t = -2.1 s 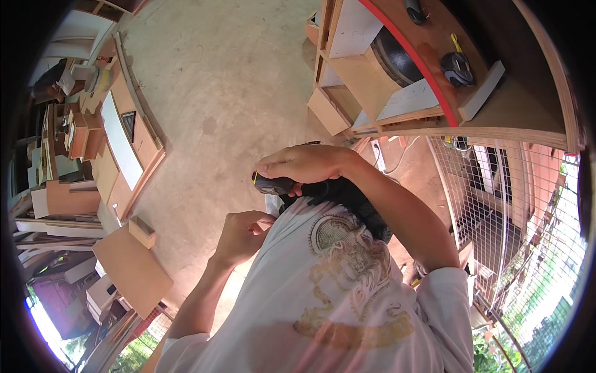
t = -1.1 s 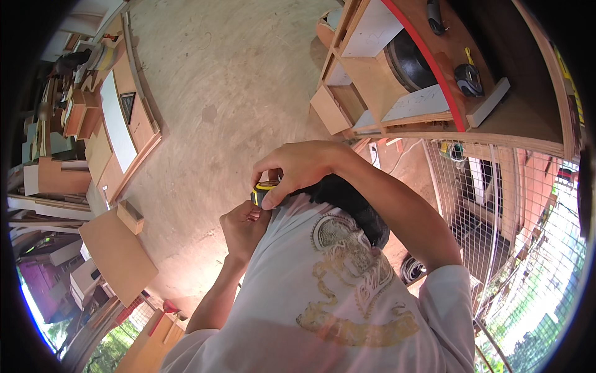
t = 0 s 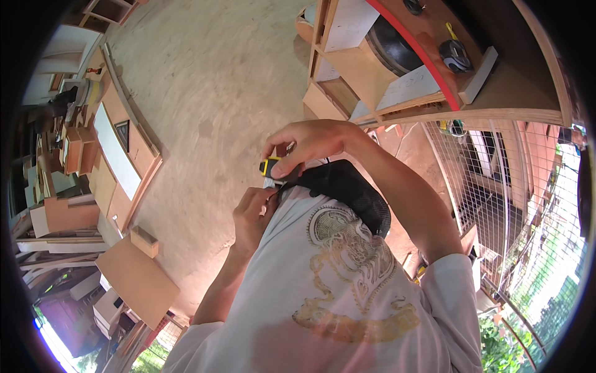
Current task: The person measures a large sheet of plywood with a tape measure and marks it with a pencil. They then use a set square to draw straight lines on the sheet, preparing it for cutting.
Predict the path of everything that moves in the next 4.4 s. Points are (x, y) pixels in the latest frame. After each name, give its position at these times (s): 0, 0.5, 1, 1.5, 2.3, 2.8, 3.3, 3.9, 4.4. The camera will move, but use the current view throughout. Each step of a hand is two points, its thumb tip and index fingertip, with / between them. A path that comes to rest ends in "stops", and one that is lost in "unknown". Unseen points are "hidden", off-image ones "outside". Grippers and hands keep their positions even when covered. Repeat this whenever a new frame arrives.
black and yellow tape measure: (278, 169) (271, 179) (263, 179) (276, 153) (281, 158) hidden hidden hidden hidden
black miter gauge with yellow knob: hidden hidden (464, 267) (464, 267) (464, 267) (464, 267) (464, 267) (464, 267) (451, 276)
left hand: (275, 198)/(272, 191) (264, 193)/(260, 196) (259, 196)/(254, 203) (236, 157)/(224, 161) (274, 171)/(293, 152) (310, 207)/(329, 182) (425, 282)/(429, 280) (461, 256)/(470, 257) (451, 266)/(455, 263)
right hand: (276, 178)/(269, 167) (272, 194)/(265, 176) (267, 192)/(250, 172) (272, 173)/(266, 153) (354, 251)/(349, 249) (293, 284)/(292, 280) (345, 339)/(338, 341) (332, 358)/(329, 352) (393, 307)/(387, 318)

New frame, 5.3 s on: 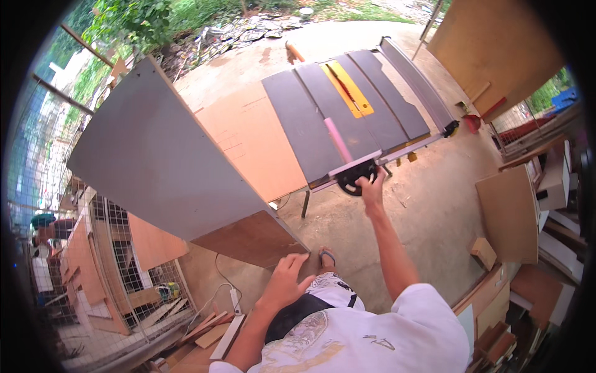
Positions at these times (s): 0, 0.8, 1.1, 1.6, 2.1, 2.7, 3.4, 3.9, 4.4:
black miter gauge with yellow knob: (356, 174) (341, 147) stops
brown and white plywood panel: (223, 222) (223, 222) (221, 214) (215, 220) (294, 224) (374, 233) (319, 221) (293, 213) (282, 227)
left hand: (313, 279)/(307, 256) (259, 310)/(252, 305) (238, 314)/(234, 310) (231, 308)/(230, 302) (301, 261)/(320, 247) (346, 270)/(351, 256) (266, 313)/(273, 288) (229, 289)/(241, 280) (207, 284)/(219, 284)
right hand: (360, 179)/(377, 164) (202, 79)/(198, 54) (164, 49)/(172, 40) (110, 116)/(124, 80) (208, 323)/(209, 233) (505, 241)/(506, 230) (509, 222)/(514, 216) (463, 224)/(464, 218) (415, 236)/(411, 244)

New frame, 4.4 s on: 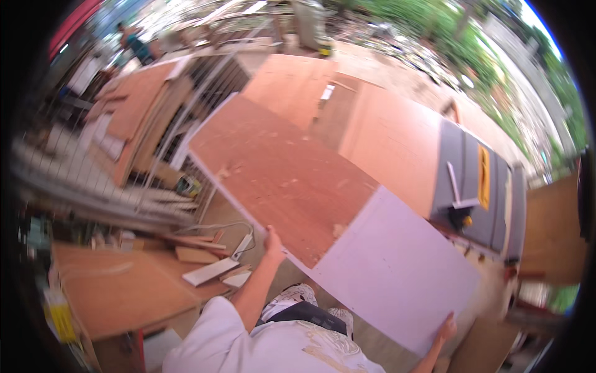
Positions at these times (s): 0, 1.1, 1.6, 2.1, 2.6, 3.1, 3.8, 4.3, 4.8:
black miter gauge with yellow knob: (460, 214) (460, 214) (460, 214) (453, 208) (527, 252) (481, 327) (470, 327) (454, 349) (464, 340)
brown and white plywood panel: (346, 228) (327, 208) (298, 187) (313, 213) (322, 206) (312, 179) (306, 167) (371, 179) (365, 183)
left hand: (267, 226)/(272, 232) (316, 242)/(321, 244) (315, 246)/(316, 245) (318, 249)/(333, 248) (329, 237)/(343, 236) (340, 220)/(343, 219) (376, 235)/(361, 226) (450, 270)/(463, 262) (464, 258)/(462, 257)
right hand: (453, 309)/(444, 313) (434, 311)/(436, 308) (451, 294)/(459, 292) (459, 218)/(462, 209) (532, 262)/(536, 258) (484, 336)/(485, 337) (473, 334)/(476, 338) (455, 354)/(458, 357) (466, 347)/(468, 351)

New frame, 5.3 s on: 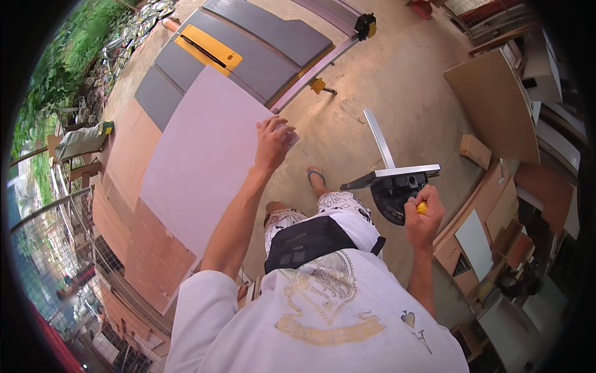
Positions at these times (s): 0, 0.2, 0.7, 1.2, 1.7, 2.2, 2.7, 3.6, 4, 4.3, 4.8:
gray and black tape measure: hidden hidden hidden hidden hidden outside outside outside outside outside (258, 360)
black miter gauge with yellow knob: (399, 192) (389, 188) (398, 159) (374, 92) (234, 188) (126, 224) (125, 183) (124, 202) stops
left hand: (290, 133)/(292, 130) (289, 130)/(289, 129) (296, 128)/(293, 120) (246, 123)/(244, 128) (299, 306)/(295, 304) (382, 281)/(379, 282) (308, 322)/(310, 319) (303, 346)/(302, 338) outside outside (267, 363)/(255, 352)
right hand: (411, 199)/(419, 204) (405, 191)/(413, 196) (411, 169)/(421, 174) (393, 104)/(407, 110) (244, 173)/(247, 171) (136, 204)/(135, 201) (123, 179)/(118, 172) (209, 275)/(209, 273) (235, 263)/(233, 258) (267, 295)/(266, 289) (262, 351)/(259, 343)

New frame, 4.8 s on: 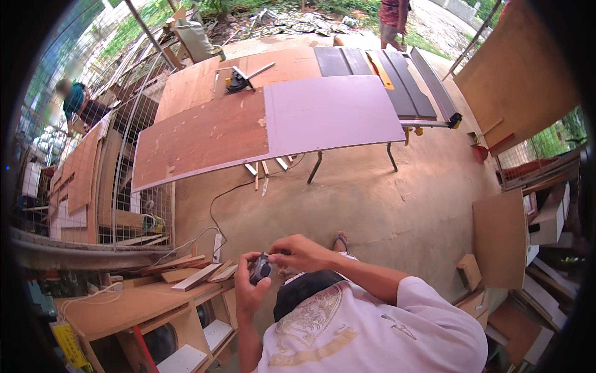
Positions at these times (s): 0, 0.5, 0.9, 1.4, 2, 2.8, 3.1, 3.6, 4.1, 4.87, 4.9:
gray and black tape measure: (260, 269) (333, 193) (298, 141) (296, 95) (299, 84) (373, 123) (417, 200) (472, 273) (512, 280) (523, 318) (524, 318)
left hand: (268, 281)/(260, 259) (337, 200)/(331, 195) (298, 145)/(298, 144) (296, 100)/(292, 101) (299, 90)/(296, 93) (369, 120)/(373, 122) (418, 198)/(416, 198) (467, 207)/(466, 213) (490, 174)/(486, 177) (521, 207)/(517, 206) (521, 207)/(517, 206)
right hand: (273, 263)/(270, 256) (388, 172)/(389, 177) (399, 128)/(398, 131) (379, 92)/(380, 94) (371, 86)/(379, 85) (365, 117)/(374, 115) (424, 191)/(418, 192) (473, 267)/(461, 270) (512, 277)/(507, 280) (515, 321)/(513, 323) (516, 320)/(513, 322)

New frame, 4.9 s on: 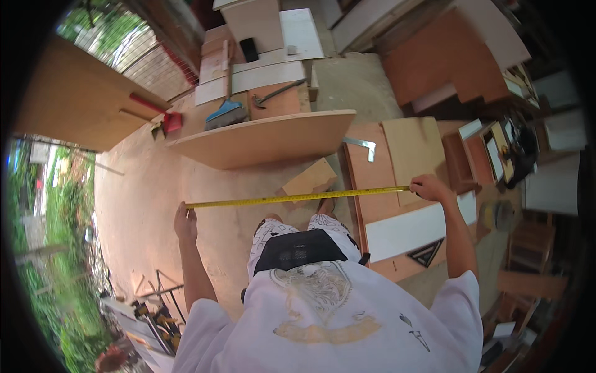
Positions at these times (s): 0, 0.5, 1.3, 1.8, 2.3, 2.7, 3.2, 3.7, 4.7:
gray and black tape measure: (414, 188) (381, 129) (327, 105) (362, 116) (368, 119) (366, 122) (366, 123) (366, 122) (370, 119)
left hand: (179, 205)/(182, 202) (172, 166)/(175, 165) (170, 151)/(171, 154) (158, 156)/(159, 160) (158, 154)/(158, 158) (158, 154)/(157, 157) (157, 154)/(156, 158) (157, 153)/(157, 158) (147, 153)/(143, 156)
right hand: (410, 188)/(411, 189) (381, 134)/(384, 137) (338, 115)/(344, 121) (358, 116)/(360, 117) (363, 118)/(364, 118) (361, 120)/(361, 118) (360, 120)/(361, 119) (360, 119)/(361, 118) (359, 110)/(361, 111)

